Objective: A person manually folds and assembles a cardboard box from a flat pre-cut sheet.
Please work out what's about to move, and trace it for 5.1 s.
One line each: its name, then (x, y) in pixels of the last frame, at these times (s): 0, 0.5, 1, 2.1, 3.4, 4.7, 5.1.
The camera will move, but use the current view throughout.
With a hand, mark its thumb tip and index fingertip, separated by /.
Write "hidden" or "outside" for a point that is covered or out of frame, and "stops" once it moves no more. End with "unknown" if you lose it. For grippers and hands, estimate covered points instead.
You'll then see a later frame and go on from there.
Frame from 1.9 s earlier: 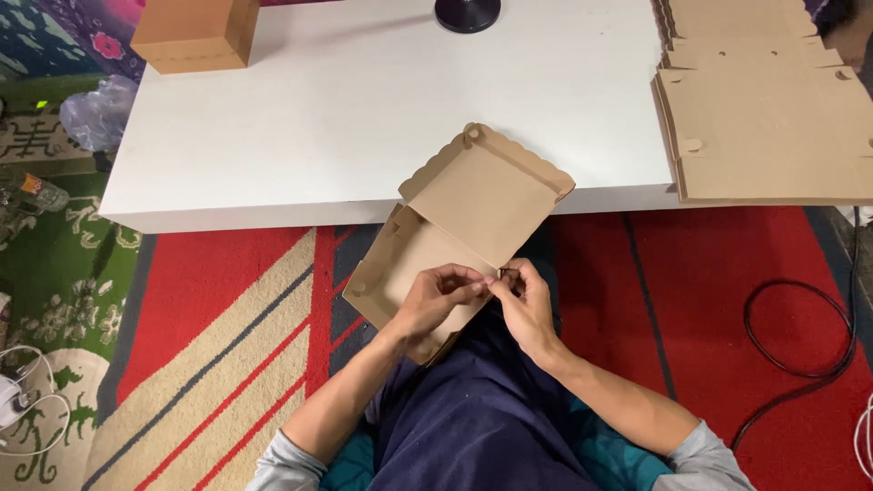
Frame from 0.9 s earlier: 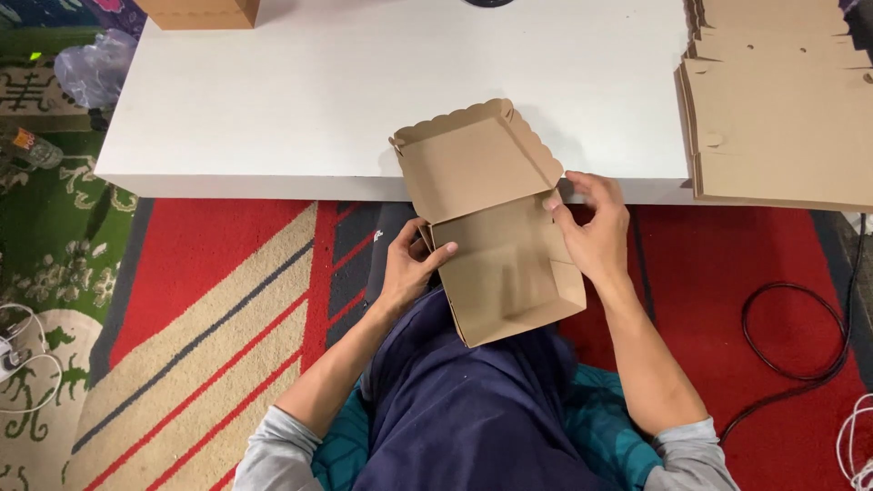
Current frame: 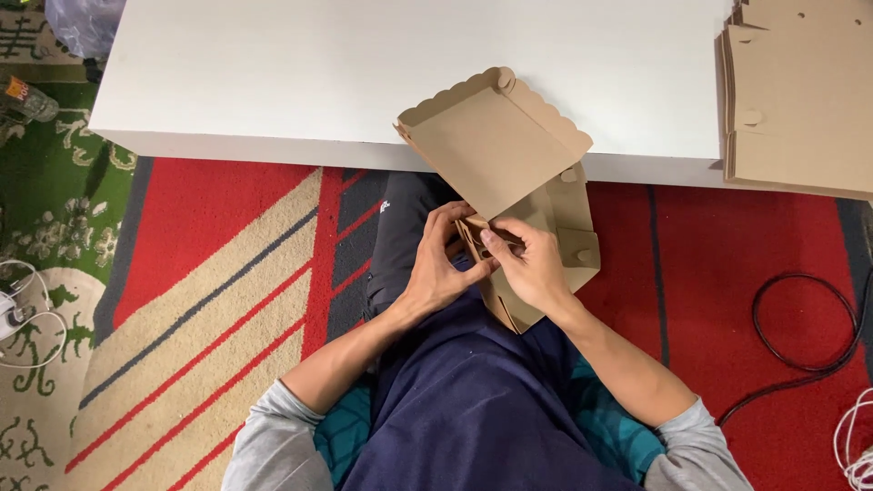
brown cardboard box with scalloped lid: (516, 199) (513, 199) (515, 197) (518, 198) (490, 199) stops
left hand: (498, 263)/(472, 212) (488, 261)/(471, 203) (472, 246)/(455, 234) (473, 239)/(456, 229) (469, 262)/(466, 229) (447, 232)/(462, 234) (455, 232)/(462, 237)
right hand: (485, 231)/(483, 228) (485, 235)/(487, 229) (487, 232)/(489, 227) (472, 231)/(477, 231) (461, 244)/(457, 233) (468, 235)/(474, 228) (456, 236)/(456, 232)

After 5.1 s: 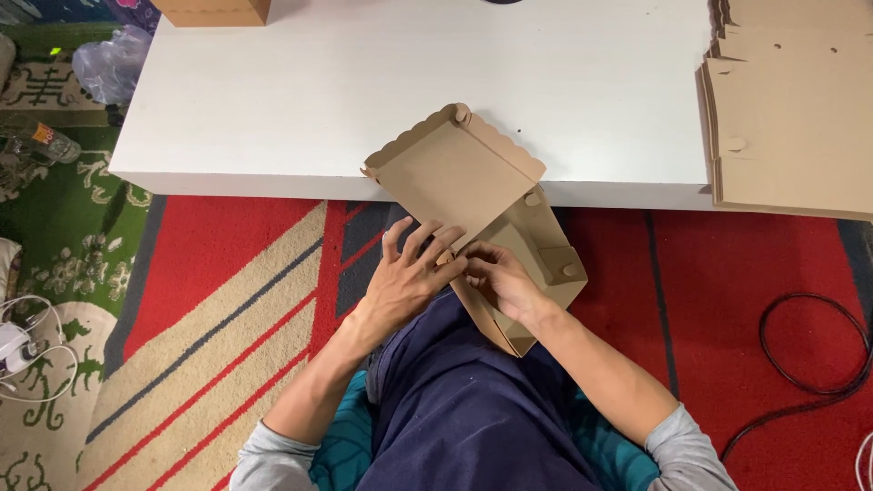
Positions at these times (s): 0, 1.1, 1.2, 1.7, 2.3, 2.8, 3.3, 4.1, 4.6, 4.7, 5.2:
brown cardboard box with scalloped lid: (486, 226) (482, 224) (482, 218) (481, 238) (485, 225) (476, 254) (474, 263) (482, 256) (476, 261) stops
left hand: (451, 260)/(458, 264) (446, 253)/(432, 242) (434, 240)/(422, 230) (426, 235)/(425, 224) (417, 208)/(424, 192) (407, 204)/(406, 178) (399, 215)/(398, 180) (395, 209)/(398, 181) (401, 237)/(402, 204) (398, 244)/(400, 206) (388, 254)/(398, 224)
right hand: (454, 263)/(455, 258) (556, 215)/(554, 205) (560, 211)/(577, 187) (560, 203)/(544, 205) (552, 218)/(547, 196) (544, 223)/(562, 193) (568, 233)/(568, 197) (583, 218)/(583, 177) (552, 234)/(553, 201) (549, 237)/(549, 206) (532, 258)/(531, 225)

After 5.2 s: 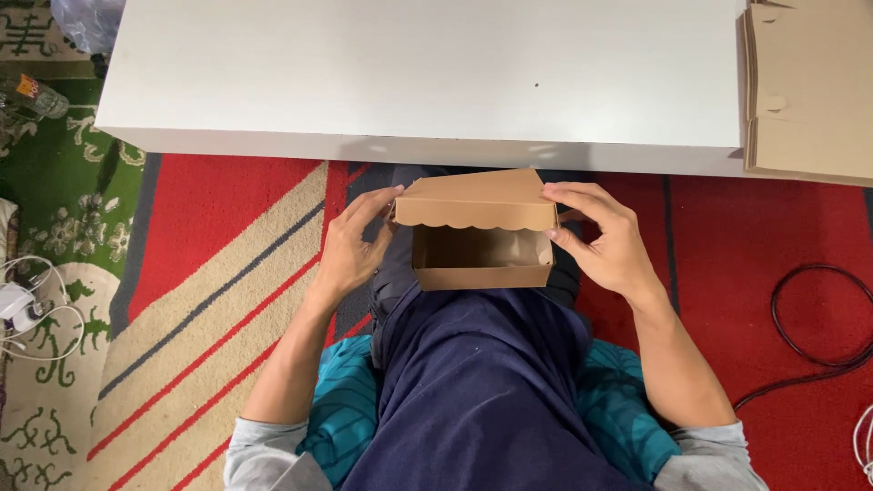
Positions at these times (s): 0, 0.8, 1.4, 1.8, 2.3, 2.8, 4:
left hand: (392, 220)/(403, 188) (409, 220)/(399, 181) (429, 233)/(391, 168) (424, 245)/(429, 218) (405, 230)/(410, 221) (409, 253)/(428, 237) (433, 295)/(426, 280)
right hand: (545, 227)/(545, 191) (548, 202)/(553, 174) (547, 217)/(550, 184) (548, 241)/(542, 204) (542, 248)/(540, 211) (561, 262)/(536, 233) (516, 298)/(521, 275)

